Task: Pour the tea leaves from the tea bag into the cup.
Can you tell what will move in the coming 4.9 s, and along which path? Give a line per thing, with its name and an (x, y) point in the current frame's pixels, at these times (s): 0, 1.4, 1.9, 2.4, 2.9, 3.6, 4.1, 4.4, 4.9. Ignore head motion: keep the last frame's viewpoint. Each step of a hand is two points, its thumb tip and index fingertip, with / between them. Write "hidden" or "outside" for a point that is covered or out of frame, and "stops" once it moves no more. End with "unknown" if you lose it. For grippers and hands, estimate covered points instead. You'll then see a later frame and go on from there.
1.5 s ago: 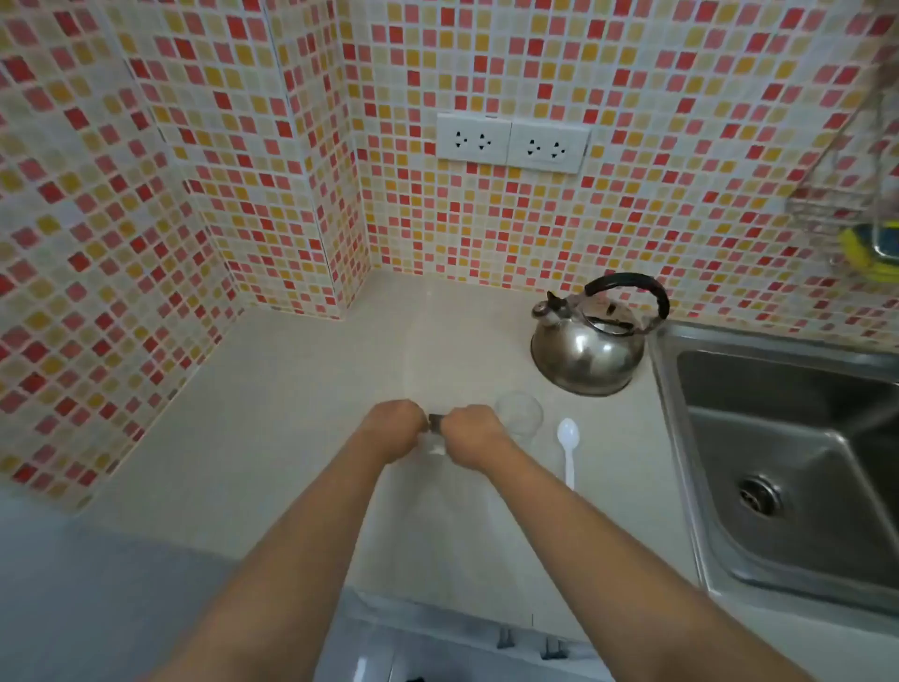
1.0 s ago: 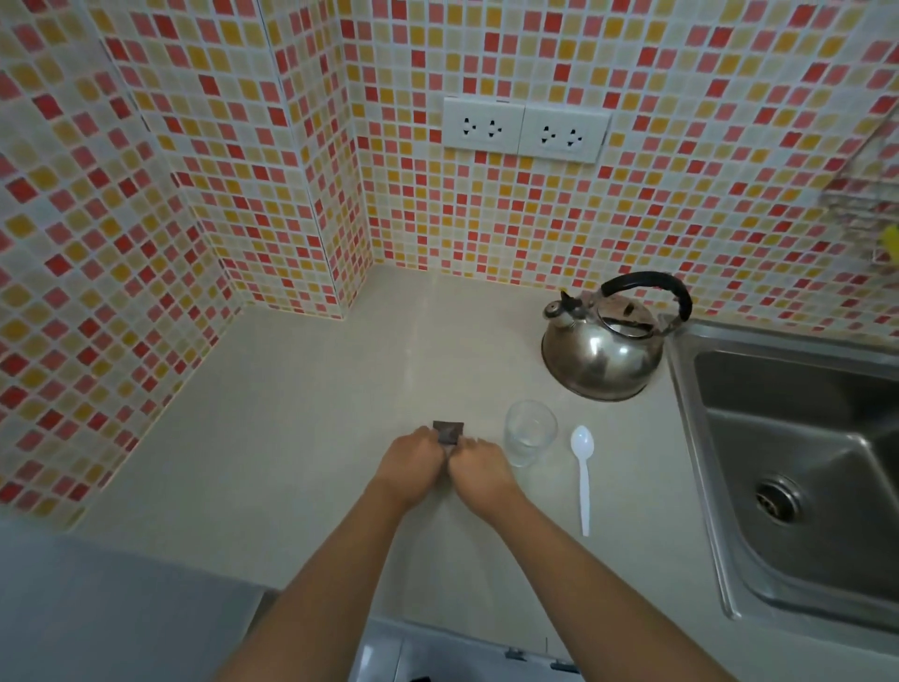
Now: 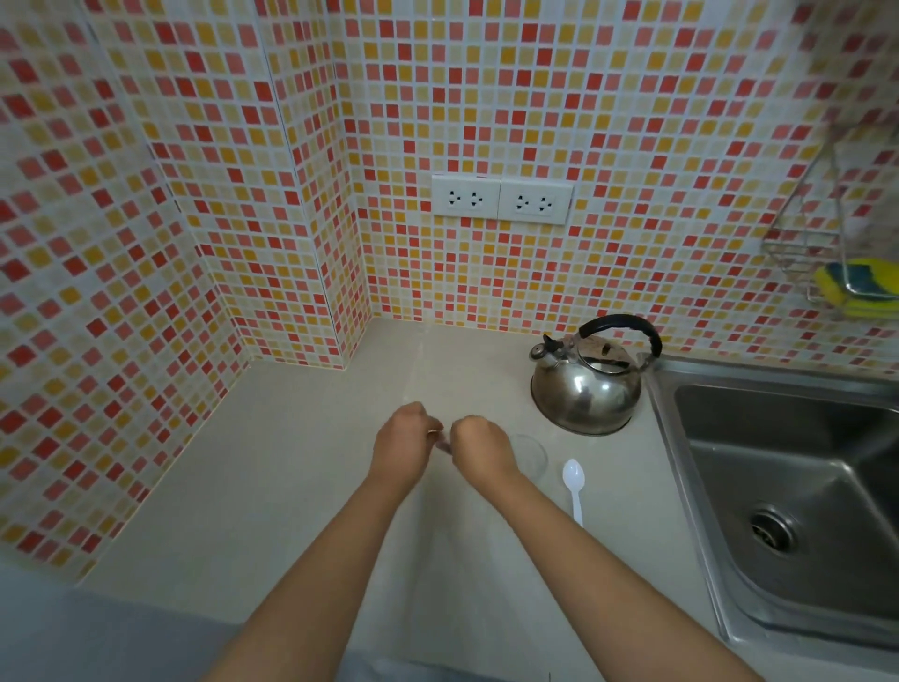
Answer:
small clear plastic tea bag: (441, 439) (530, 448) (541, 449) (545, 446) (549, 439) (549, 428) (545, 428) (542, 423) (536, 420)
left hand: (437, 431)/(439, 436) (547, 418)/(542, 434) (555, 423)/(552, 439) (538, 432)/(544, 440) (539, 420)/(542, 422) (543, 419)/(538, 417) (553, 421)/(560, 407) (557, 454)/(556, 400) (544, 434)/(542, 404)
right hand: (442, 437)/(461, 441) (550, 442)/(542, 451) (549, 437)/(548, 455) (545, 427)/(561, 451) (569, 433)/(562, 453) (555, 423)/(562, 445) (543, 416)/(562, 438) (558, 413)/(562, 432) (554, 405)/(561, 427)

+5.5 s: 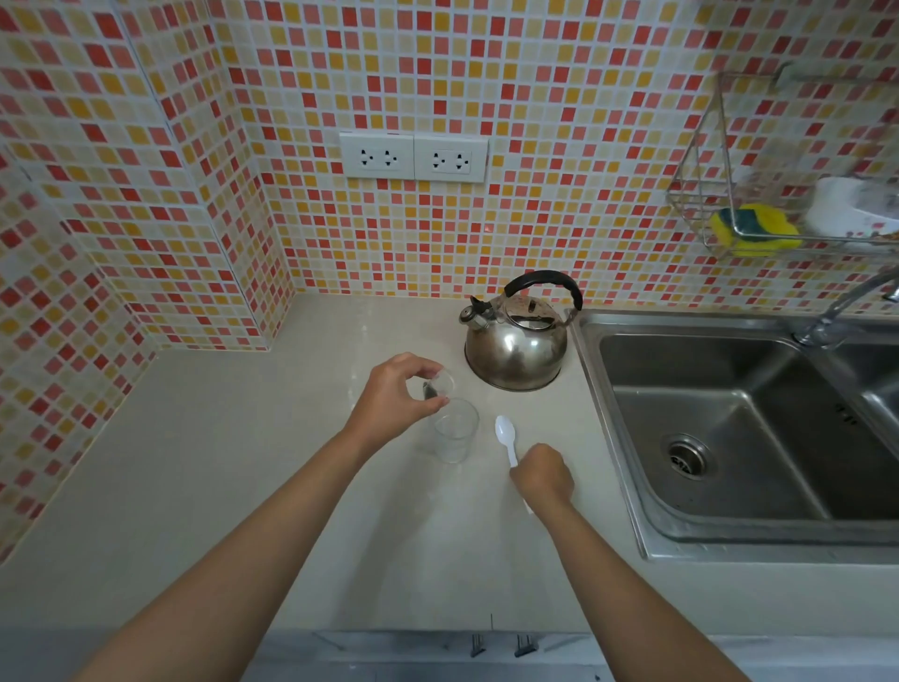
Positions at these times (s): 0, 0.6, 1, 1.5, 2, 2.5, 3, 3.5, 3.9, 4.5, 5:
small clear plastic tea bag: (435, 387) (429, 380) (440, 388) (444, 404) (455, 413) (455, 424) (458, 426) (458, 426) (455, 423) (447, 406) (439, 405)
white plastic spoon: (513, 456) (507, 381) (496, 396) (500, 413) (503, 426) (496, 432) (499, 434) (498, 434) (498, 432) (517, 423) (512, 466)
left hand: (445, 400)/(441, 371) (447, 396)/(443, 366) (455, 404)/(457, 373) (446, 412)/(458, 390) (443, 412)/(452, 404) (443, 406)/(456, 401) (448, 404)/(461, 399) (454, 401)/(462, 397) (447, 404)/(462, 396) (445, 410)/(455, 388) (447, 417)/(450, 383)
right hand: (515, 470)/(524, 472) (528, 400)/(515, 385) (515, 406)/(507, 394) (517, 420)/(511, 410) (518, 435)/(512, 424) (512, 444)/(507, 433) (514, 443)/(509, 434) (513, 443)/(509, 435) (513, 443)/(506, 432) (537, 440)/(529, 434) (519, 481)/(519, 491)

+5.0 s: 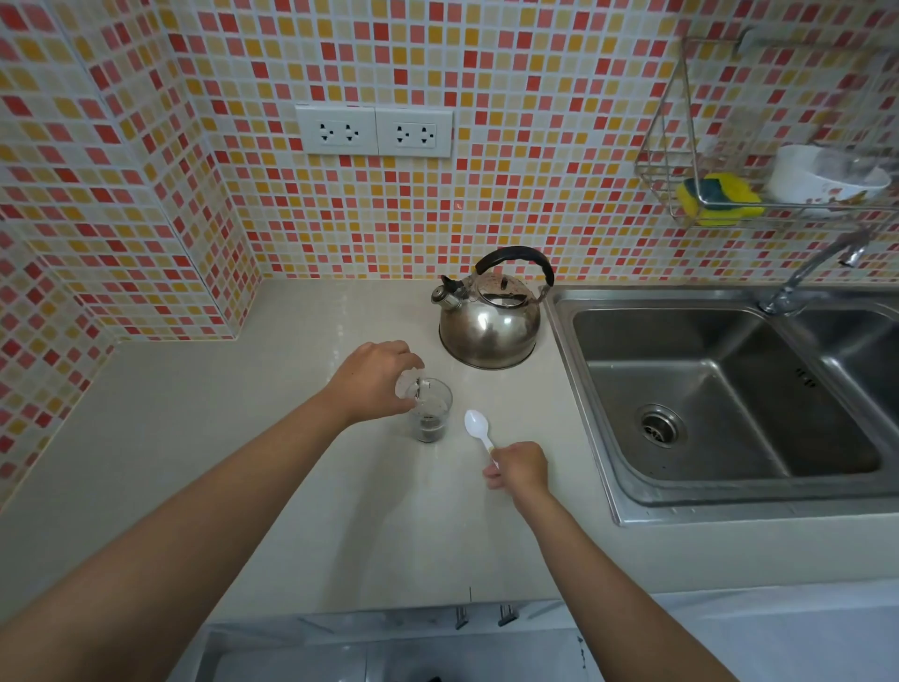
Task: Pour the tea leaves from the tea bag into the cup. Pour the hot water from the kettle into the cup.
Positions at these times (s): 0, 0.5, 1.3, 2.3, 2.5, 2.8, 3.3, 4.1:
small clear plastic tea bag: (412, 385) (406, 386) (422, 363) (426, 393) (427, 393) (423, 392) (339, 423) (344, 434)
left hand: (420, 397)/(422, 363) (417, 400)/(418, 365) (443, 374)/(425, 342) (418, 378)/(420, 377) (418, 379)/(422, 377) (421, 382)/(418, 376) (324, 424)/(324, 423) (334, 428)/(328, 425)
right hand: (495, 458)/(494, 467) (489, 458)/(497, 469) (447, 366)/(437, 375) (433, 373)/(431, 375) (435, 374)/(431, 377) (435, 371)/(430, 377) (368, 428)/(357, 437) (374, 433)/(365, 429)

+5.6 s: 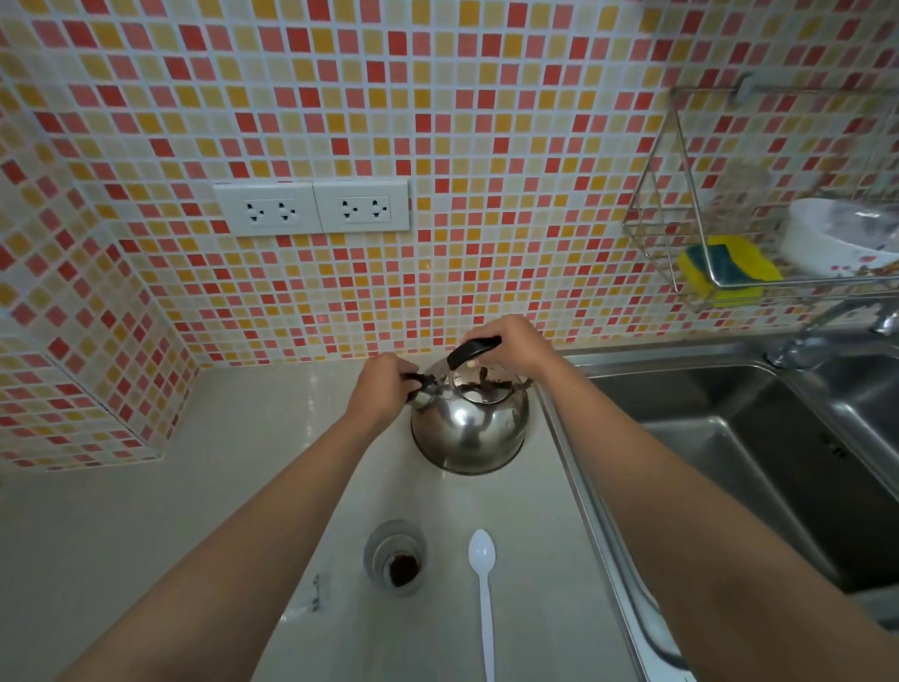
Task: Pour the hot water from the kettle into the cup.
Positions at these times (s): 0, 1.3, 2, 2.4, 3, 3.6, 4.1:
steel kettle with black handle: (469, 416) (534, 532) (540, 561) (537, 556) (535, 546) (538, 545) (540, 540)
left hand: (413, 381)/(414, 377) (419, 490)/(413, 470) (412, 529)/(411, 500) (403, 526)/(406, 498) stops
right hand: (480, 365)/(466, 341) (484, 456)/(452, 426) (466, 499)/(433, 472) (452, 497)/(421, 475) (439, 493)/(410, 473) (439, 491)/(409, 472) (439, 487)/(412, 466)

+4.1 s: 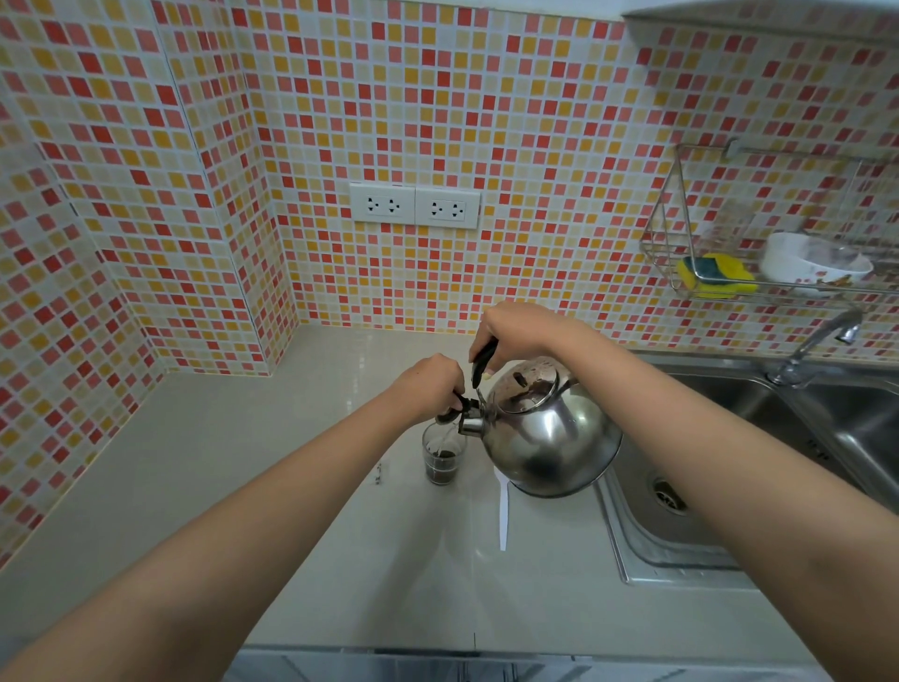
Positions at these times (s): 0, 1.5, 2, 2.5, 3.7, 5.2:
steel kettle with black handle: (551, 427) (554, 427) (555, 428) (535, 409) (503, 374) (505, 373)
left hand: (456, 402)/(455, 394) (459, 399)/(461, 388) (459, 401)/(461, 390) (457, 366)/(458, 353) (465, 346)/(453, 333) (440, 480)/(432, 427)
right hand: (488, 369)/(471, 358) (490, 371)/(473, 358) (490, 372)/(474, 358) (517, 341)/(520, 336) (525, 322)/(509, 322) (494, 486)/(503, 486)

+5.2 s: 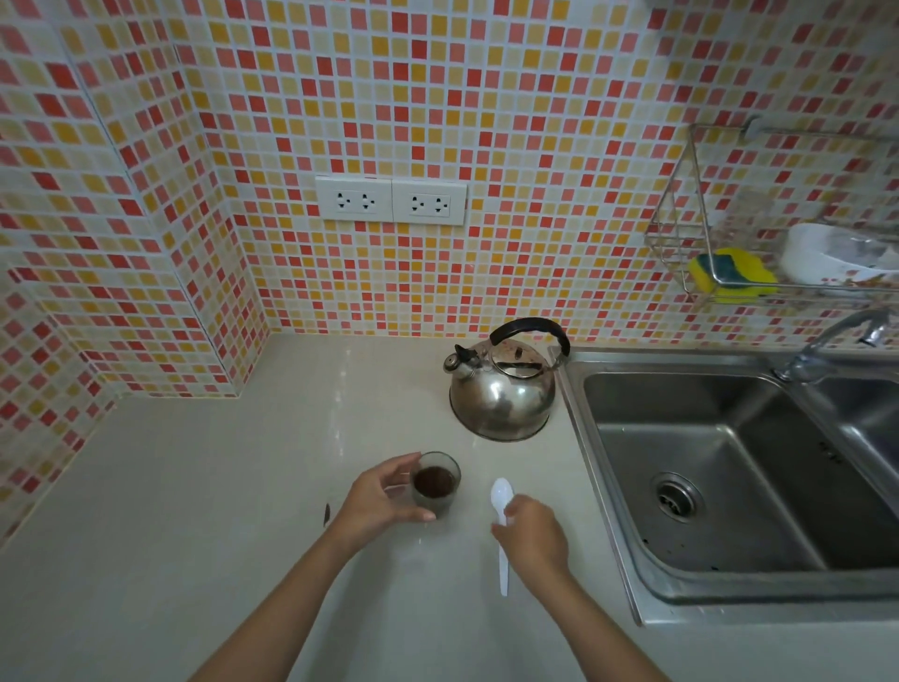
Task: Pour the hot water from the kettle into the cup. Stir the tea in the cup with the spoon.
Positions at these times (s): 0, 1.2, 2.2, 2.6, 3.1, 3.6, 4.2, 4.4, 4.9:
white plastic spoon: (503, 530) (508, 431) (438, 465) (438, 462) (442, 463) (460, 465) (443, 468) (447, 468) (444, 457)
right hand: (493, 523)/(503, 520) (515, 427)/(511, 427) (439, 458)/(433, 472) (440, 457)/(435, 470) (444, 466)/(440, 483) (469, 464)/(462, 471) (440, 467)/(439, 479) (446, 476)/(444, 487) (448, 465)/(441, 474)

